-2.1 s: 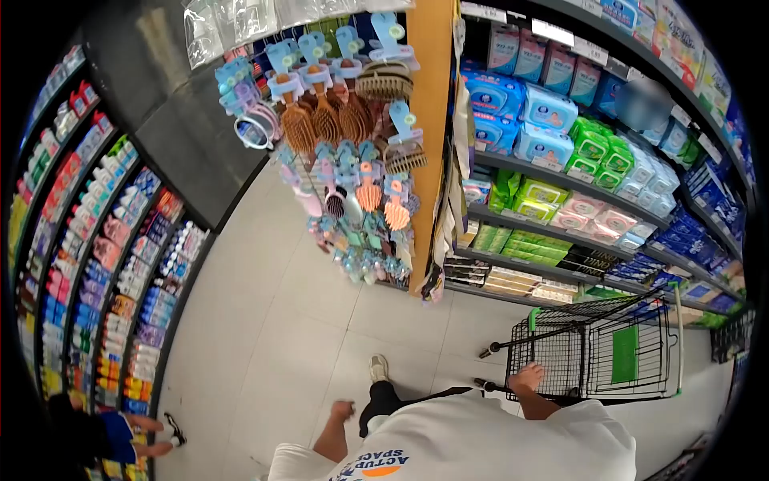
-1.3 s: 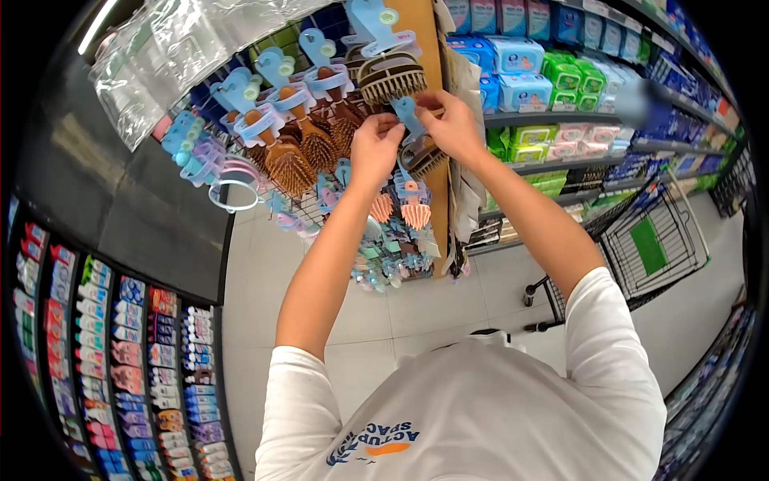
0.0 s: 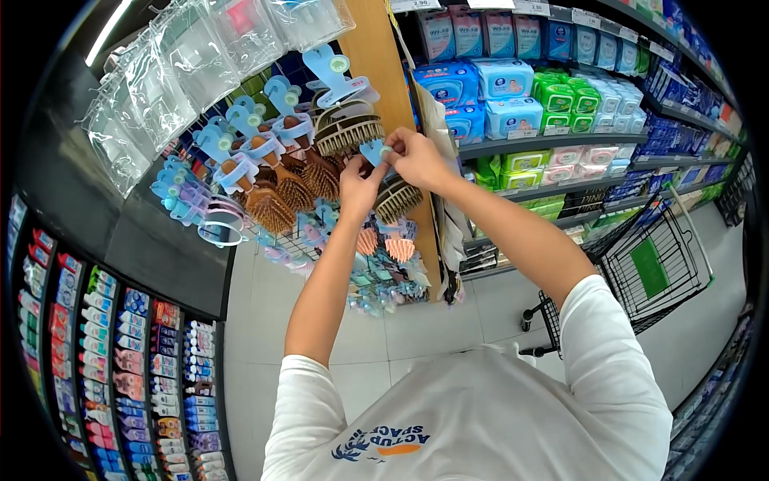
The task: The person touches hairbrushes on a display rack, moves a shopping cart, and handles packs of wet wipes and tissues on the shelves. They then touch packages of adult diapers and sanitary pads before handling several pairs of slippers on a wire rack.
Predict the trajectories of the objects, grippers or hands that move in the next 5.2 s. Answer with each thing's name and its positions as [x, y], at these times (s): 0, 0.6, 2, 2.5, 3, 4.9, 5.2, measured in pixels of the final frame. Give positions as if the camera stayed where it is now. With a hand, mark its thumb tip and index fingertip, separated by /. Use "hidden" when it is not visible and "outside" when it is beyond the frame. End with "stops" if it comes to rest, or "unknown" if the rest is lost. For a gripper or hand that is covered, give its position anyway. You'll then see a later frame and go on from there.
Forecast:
left hand: [386, 162]/[377, 164] [327, 167]/[308, 111] [253, 171]/[198, 170] [365, 381]/[352, 375] [372, 408]/[367, 410] [302, 270]/[274, 270] [288, 244]/[262, 244]
right hand: [386, 154]/[390, 146] [352, 90]/[362, 71] [278, 178]/[249, 153] [460, 338]/[459, 330] [509, 379]/[510, 376] [457, 351]/[459, 348] [444, 352]/[446, 347]

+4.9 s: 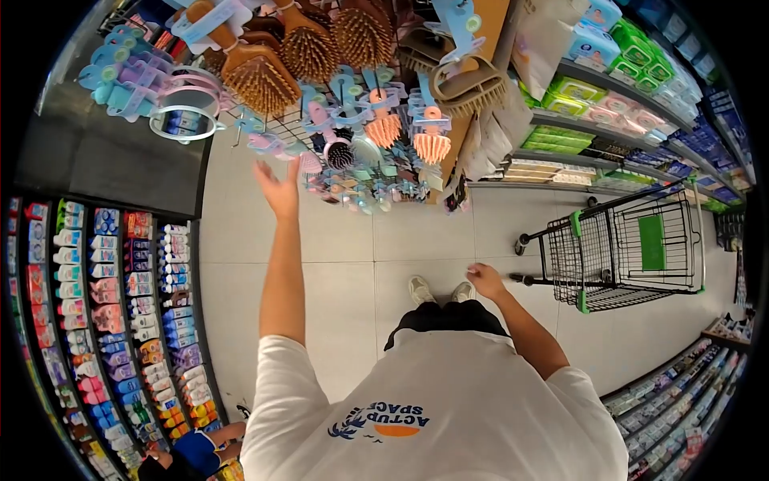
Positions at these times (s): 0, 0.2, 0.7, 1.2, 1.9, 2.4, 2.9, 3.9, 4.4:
black and green shopping cart: [619, 249] [619, 249] [619, 249] [619, 249] [639, 264] [647, 291] [652, 303] [714, 207] [714, 207]
left hand: [297, 163]/[259, 163] [281, 129]/[244, 131] [358, 270]/[358, 268] [421, 345]/[419, 346] [441, 399]/[432, 399] [502, 351]/[494, 348] [463, 351]/[455, 353] [532, 64]/[523, 62] [525, 62]/[519, 67]
right hand: [469, 275]/[471, 272] [458, 276]/[459, 269] [525, 334]/[527, 335] [569, 316]/[577, 304] [609, 333]/[618, 323] [610, 354]/[619, 344] [616, 355]/[620, 355] [559, 109]/[560, 100] [546, 93]/[552, 86]

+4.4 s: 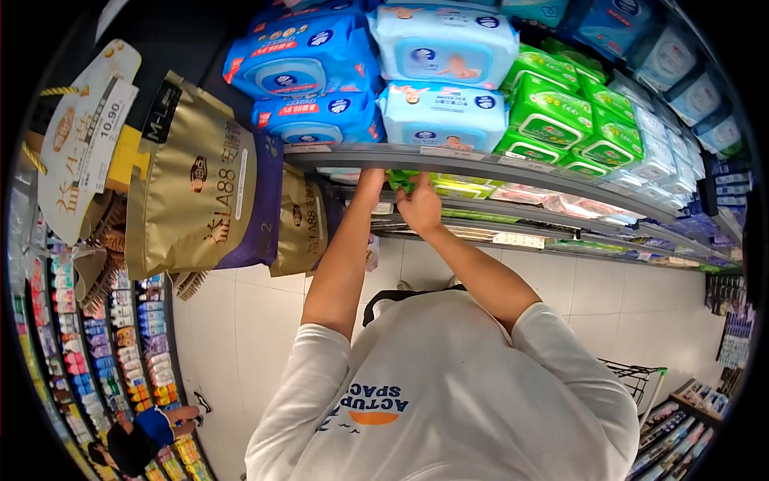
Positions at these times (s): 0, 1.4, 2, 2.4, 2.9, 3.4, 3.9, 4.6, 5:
left hand: [381, 147]/[387, 147] [439, 188]/[437, 177] [503, 208]/[505, 187] [514, 213]/[518, 194] [586, 166]/[591, 149] [572, 136]/[579, 92] [571, 140]/[581, 97] [537, 67]/[544, 49] [542, 77]/[549, 50]
right hand: [402, 188]/[418, 175] [486, 198]/[494, 185] [521, 202]/[536, 191] [529, 218]/[552, 201] [620, 188]/[629, 169] [610, 150]/[619, 121] [611, 150]/[617, 115] [607, 106]/[602, 84] [606, 105]/[601, 85]

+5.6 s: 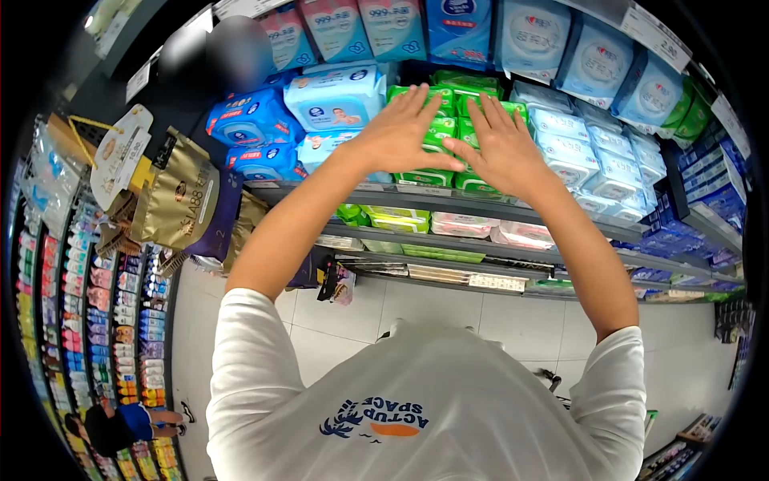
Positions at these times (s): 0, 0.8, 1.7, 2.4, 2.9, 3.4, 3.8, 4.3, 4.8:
left hand: [453, 161]/[437, 93] [282, 113]/[267, 78] [266, 108]/[254, 94] [379, 176]/[365, 135] [574, 195]/[579, 133] [612, 202]/[621, 144] [621, 204]/[624, 147] [625, 205]/[636, 152] [639, 207]/[661, 167]
right hand: [451, 146]/[476, 102] [364, 124]/[370, 83] [331, 141]/[318, 103] [424, 234]/[421, 206] [605, 168]/[621, 149] [654, 188]/[655, 176] [618, 212]/[635, 187] [617, 216]/[638, 189] [648, 214]/[667, 190]

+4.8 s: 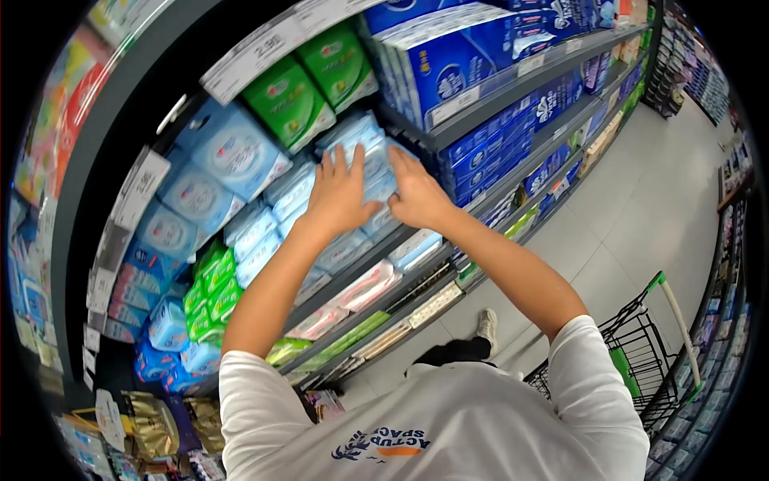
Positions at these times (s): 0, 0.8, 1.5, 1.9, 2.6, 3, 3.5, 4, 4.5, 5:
black and green shopping cart: [625, 361] [625, 361] [625, 361] [625, 361] [616, 374] [600, 384] [602, 382] [617, 389] [669, 336] [698, 289]
left hand: [375, 204]/[358, 145] [383, 191]/[367, 139] [345, 177]/[316, 155] [339, 177]/[305, 162] [451, 312]/[449, 298] [400, 370]/[395, 366] [411, 287]/[406, 274] [459, 313]/[454, 305] [485, 306]/[480, 303] [524, 216]/[520, 212]
right hand: [396, 194]/[395, 147] [397, 175]/[391, 136] [398, 180]/[396, 141] [394, 183]/[397, 148] [574, 371]/[577, 365] [567, 369]/[567, 367] [571, 367]/[573, 367] stops

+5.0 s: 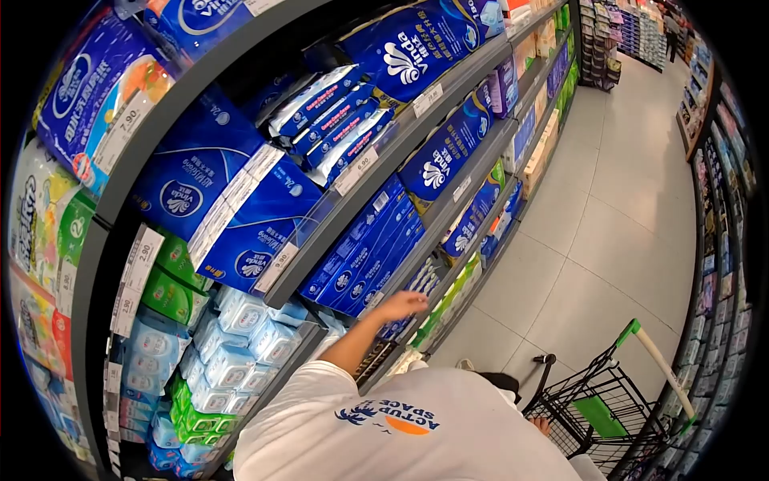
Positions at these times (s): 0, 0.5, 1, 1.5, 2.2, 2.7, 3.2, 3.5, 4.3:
black and green shopping cart: [595, 415] [486, 443] [486, 443] [486, 443] [486, 443] [486, 443] [486, 443] hidden hidden
left hand: [423, 307]/[424, 300] [372, 295]/[363, 284] [300, 307]/[315, 296] [298, 304]/[312, 297] [293, 297]/[292, 289] [291, 300]/[291, 289] [200, 316]/[196, 304] [191, 274]/[202, 255] [334, 108]/[277, 134]
right hand: [523, 425]/[529, 422] [545, 368]/[548, 367] [405, 184]/[406, 201] [396, 184]/[393, 201] [390, 170]/[387, 188] [395, 168]/[384, 185] [365, 188]/[350, 158] [304, 218]/[291, 151] [356, 66]/[354, 83]

